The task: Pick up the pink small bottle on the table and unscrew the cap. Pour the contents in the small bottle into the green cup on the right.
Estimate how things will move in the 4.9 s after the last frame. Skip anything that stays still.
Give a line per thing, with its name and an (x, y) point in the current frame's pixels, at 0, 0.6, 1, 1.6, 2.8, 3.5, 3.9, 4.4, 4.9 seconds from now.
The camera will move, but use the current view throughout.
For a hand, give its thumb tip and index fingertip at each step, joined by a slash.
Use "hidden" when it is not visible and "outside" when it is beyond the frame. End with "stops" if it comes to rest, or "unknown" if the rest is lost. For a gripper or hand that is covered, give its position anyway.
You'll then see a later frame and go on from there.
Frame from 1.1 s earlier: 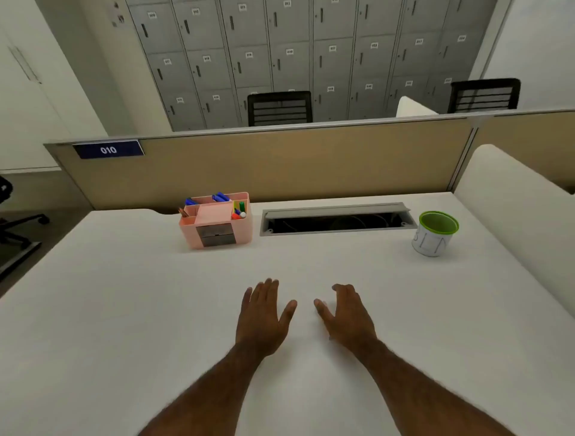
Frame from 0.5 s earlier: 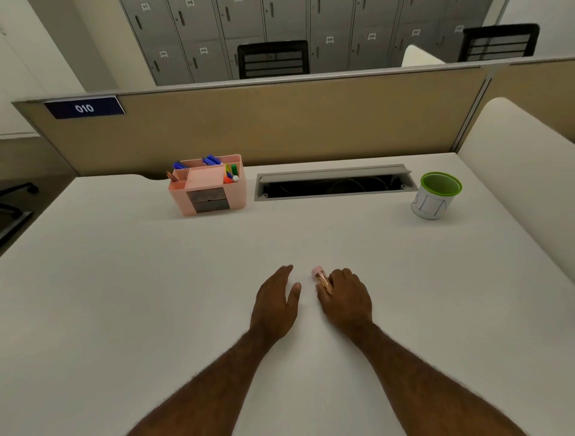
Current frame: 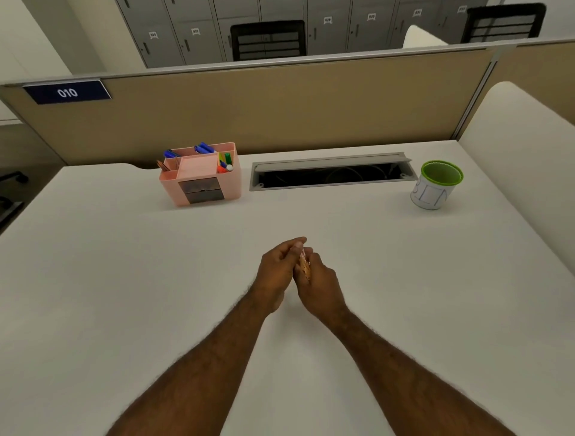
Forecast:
small clear pinkish bottle: (305, 263) (298, 260) (300, 258) (306, 248) (453, 161) (449, 173) (452, 164) (451, 156) (451, 155)
small pink bottle cap: hidden hidden hidden (290, 221) (283, 233) stops
left hand: (299, 245)/(306, 239) (295, 242)/(298, 238) (298, 239)/(301, 235) (285, 211)/(292, 210) (283, 228)/(291, 227) stops
right hand: (293, 261)/(299, 257) (290, 259)/(297, 253) (291, 258)/(298, 258) (297, 246)/(300, 245) (452, 160)/(451, 166) (453, 176)/(457, 169) (453, 167)/(471, 151) (450, 161)/(461, 150) (452, 159)/(464, 151)

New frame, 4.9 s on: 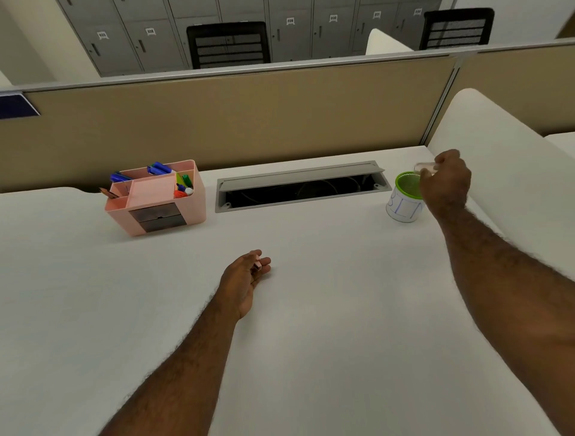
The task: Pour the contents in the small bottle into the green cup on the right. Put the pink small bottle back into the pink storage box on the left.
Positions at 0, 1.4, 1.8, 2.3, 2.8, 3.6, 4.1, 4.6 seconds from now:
small clear pinkish bottle: (425, 168) (272, 272) (268, 270) (267, 269) (255, 267) (170, 184) (148, 181) (149, 191)
small pink bottle cap: (258, 263) (256, 259) (256, 259) (257, 259) (229, 227) (184, 177) hidden hidden
left hand: (255, 258)/(263, 256) (247, 250)/(253, 245) (249, 253)/(254, 247) (251, 251)/(257, 246) (249, 251)/(251, 244) (166, 218)/(144, 199) (175, 220)/(150, 200) (174, 221)/(149, 200)
right hand: (427, 173)/(438, 163) (263, 279)/(275, 268) (263, 278)/(272, 270) (259, 271)/(271, 269) (250, 272)/(261, 272) (177, 187)/(178, 178) (152, 185)/(159, 174) (150, 188)/(158, 171)

